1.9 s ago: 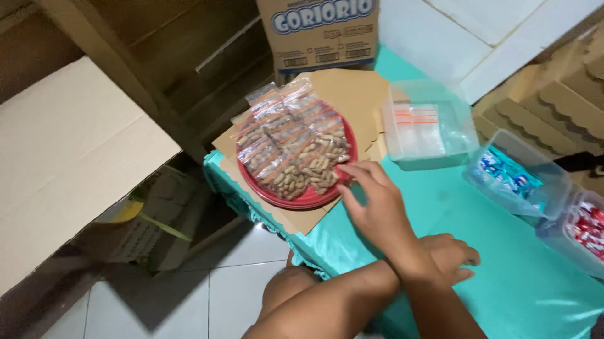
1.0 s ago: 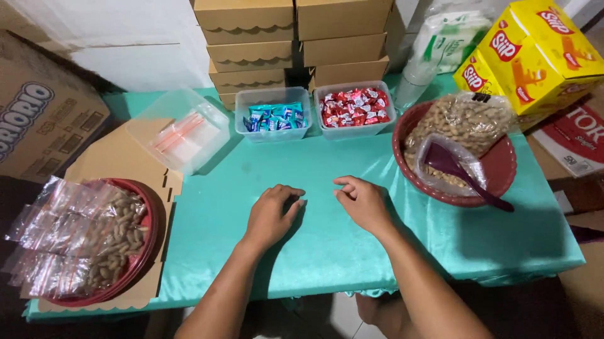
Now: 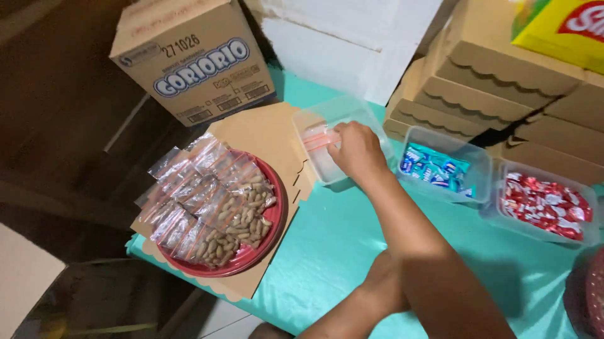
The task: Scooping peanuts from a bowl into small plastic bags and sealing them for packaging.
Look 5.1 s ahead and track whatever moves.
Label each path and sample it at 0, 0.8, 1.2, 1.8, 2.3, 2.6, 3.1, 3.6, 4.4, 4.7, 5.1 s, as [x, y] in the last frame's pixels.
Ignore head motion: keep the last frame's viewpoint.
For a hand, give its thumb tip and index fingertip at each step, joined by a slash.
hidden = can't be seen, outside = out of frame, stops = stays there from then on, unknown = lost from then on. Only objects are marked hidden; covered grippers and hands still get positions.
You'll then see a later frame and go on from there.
small clear zip bag: hidden [350, 140] [452, 250] [453, 308] [447, 297] [454, 297] [450, 297] [447, 291] [445, 304] [441, 304] [444, 291]
left hand: [463, 285]/[444, 285] [431, 277]/[429, 262] [424, 256]/[429, 252] [443, 287]/[452, 290] [436, 276]/[444, 277] [455, 293]/[463, 285] [445, 282]/[436, 252] [438, 275]/[444, 274] [440, 286]/[449, 287] [445, 290]/[447, 288] [447, 295]/[444, 292]
right hand: [334, 143]/[337, 133] [359, 124]/[353, 119] [481, 244]/[475, 232] [475, 289]/[465, 274] [468, 290]/[474, 284] [462, 290]/[458, 277] [466, 283]/[455, 268] [467, 283]/[469, 265] [458, 279]/[447, 288] [458, 281]/[448, 289] [459, 285]/[452, 298]

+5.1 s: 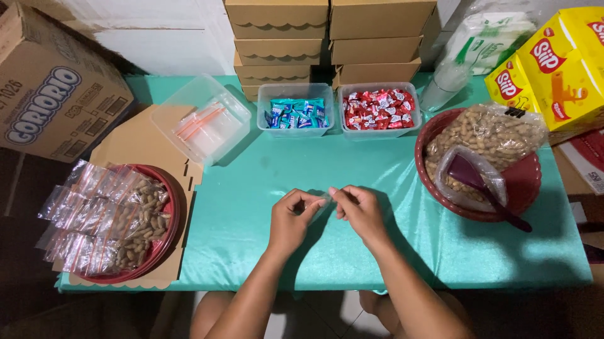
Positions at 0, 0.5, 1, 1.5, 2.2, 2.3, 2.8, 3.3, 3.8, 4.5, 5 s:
small clear zip bag: [323, 202] [322, 194] [317, 187] [321, 198] [317, 196] [315, 196] [318, 193] [326, 187] [320, 179] [318, 203] [312, 199]
left hand: [324, 203]/[321, 202] [322, 206]/[327, 202] [321, 203]/[324, 199] [322, 200]/[323, 201] [313, 204]/[311, 212] [313, 202]/[310, 211] [326, 203]/[321, 207] [305, 190]/[308, 188] [283, 184]/[285, 180] [323, 212]/[321, 188] [321, 206]/[314, 187]
right hand: [333, 192]/[333, 204] [331, 199]/[326, 195] [325, 203]/[324, 185] [321, 214]/[316, 187] [332, 200]/[323, 204] [332, 199]/[321, 203] [330, 198]/[328, 191] [338, 190]/[335, 187] [330, 192]/[336, 181] [317, 205]/[318, 196] [323, 195]/[319, 193]

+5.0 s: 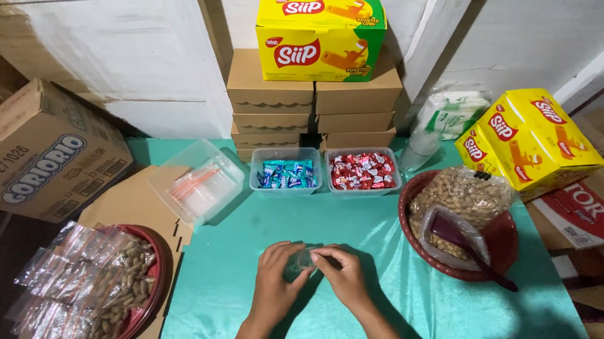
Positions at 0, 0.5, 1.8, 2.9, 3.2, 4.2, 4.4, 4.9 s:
small clear zip bag: [303, 260] [292, 256] [292, 259] [297, 261] [298, 261] [292, 257] stops
purple plastic spoon: [462, 244] [462, 244] [456, 237] [452, 245] [466, 243] [331, 246] [320, 246] [317, 245]
left hand: [312, 268]/[305, 247] [297, 267]/[290, 247] [300, 265]/[293, 248] [302, 265]/[296, 252] [303, 265]/[297, 251] [304, 268]/[290, 241] stops
right hand: [314, 256]/[310, 253] [349, 236]/[346, 233] [478, 256]/[473, 242] [476, 257]/[466, 255] [486, 257]/[478, 259] [352, 254]/[350, 249] [340, 255]/[339, 247] [335, 257]/[335, 245]

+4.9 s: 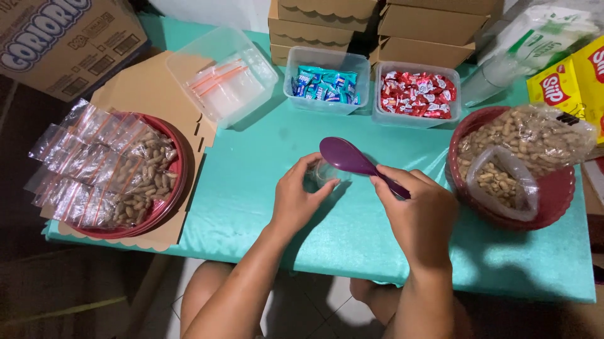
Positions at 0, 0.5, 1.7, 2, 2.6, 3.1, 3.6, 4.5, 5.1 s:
purple plastic spoon: [359, 163] [398, 154] [503, 192] [505, 194] [497, 187] [503, 190] [502, 191] [501, 188] [507, 189]
left hand: [339, 183]/[324, 156] [333, 182]/[322, 154] [327, 185]/[318, 163] [327, 186]/[320, 163] stops
right hand: [378, 178]/[380, 166] [415, 173]/[418, 162] [528, 212]/[516, 209] [531, 216]/[516, 213] [517, 207]/[504, 202] [525, 213]/[510, 207] [530, 218]/[513, 207] [526, 216]/[512, 204] [535, 223]/[515, 200]

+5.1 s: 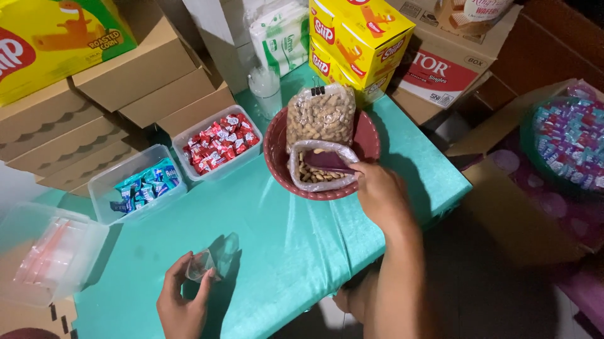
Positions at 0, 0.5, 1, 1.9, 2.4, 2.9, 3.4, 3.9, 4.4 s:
small clear zip bag: [202, 266] [201, 265] [192, 263] [167, 264] [142, 246] [182, 238] [165, 236] [160, 265] [169, 255]
purple plastic spoon: [335, 164] [333, 167] [286, 174] [168, 222] [289, 124] [337, 160] [331, 156] [326, 151] [330, 151]
left hand: [209, 272]/[190, 255] [210, 271]/[191, 255] [206, 268]/[179, 252] [184, 264]/[153, 252] [158, 249]/[125, 238] [193, 246]/[170, 227] [180, 245]/[154, 225] [175, 272]/[144, 256] [181, 261]/[159, 242]
right hand: [368, 176]/[350, 166] [359, 175]/[353, 173] [315, 183]/[311, 176] [196, 223]/[182, 214] [310, 135]/[309, 127] [360, 167]/[360, 156] [343, 164]/[337, 154] [340, 157]/[335, 148] [345, 153]/[337, 147]

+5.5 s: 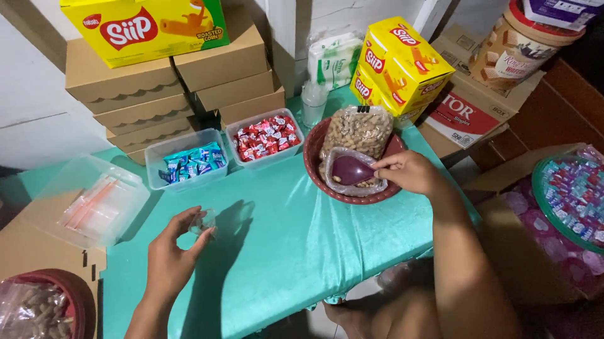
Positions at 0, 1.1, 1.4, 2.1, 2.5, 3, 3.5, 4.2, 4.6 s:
small clear zip bag: [203, 222] [211, 219] [216, 214] [195, 219] [198, 224] [201, 227] [204, 228] [206, 207] [208, 206]
purple plastic spoon: [360, 169] [369, 166] [343, 157] [214, 191] [203, 204] [236, 178] [338, 145] [368, 165] [366, 168]
left hand: [212, 233]/[200, 208] [220, 233]/[206, 205] [229, 225]/[210, 199] [206, 228]/[187, 207] [208, 229]/[193, 212] [203, 222]/[191, 206] [211, 216]/[193, 220] [213, 206]/[198, 196] [217, 207]/[202, 197]
right hand: [376, 174]/[372, 168] [389, 169]/[383, 166] [362, 166]/[359, 156] [235, 194]/[225, 183] [225, 203]/[209, 196] [254, 184]/[249, 173] [354, 156]/[358, 151] [382, 172]/[383, 162] [379, 174]/[380, 165]

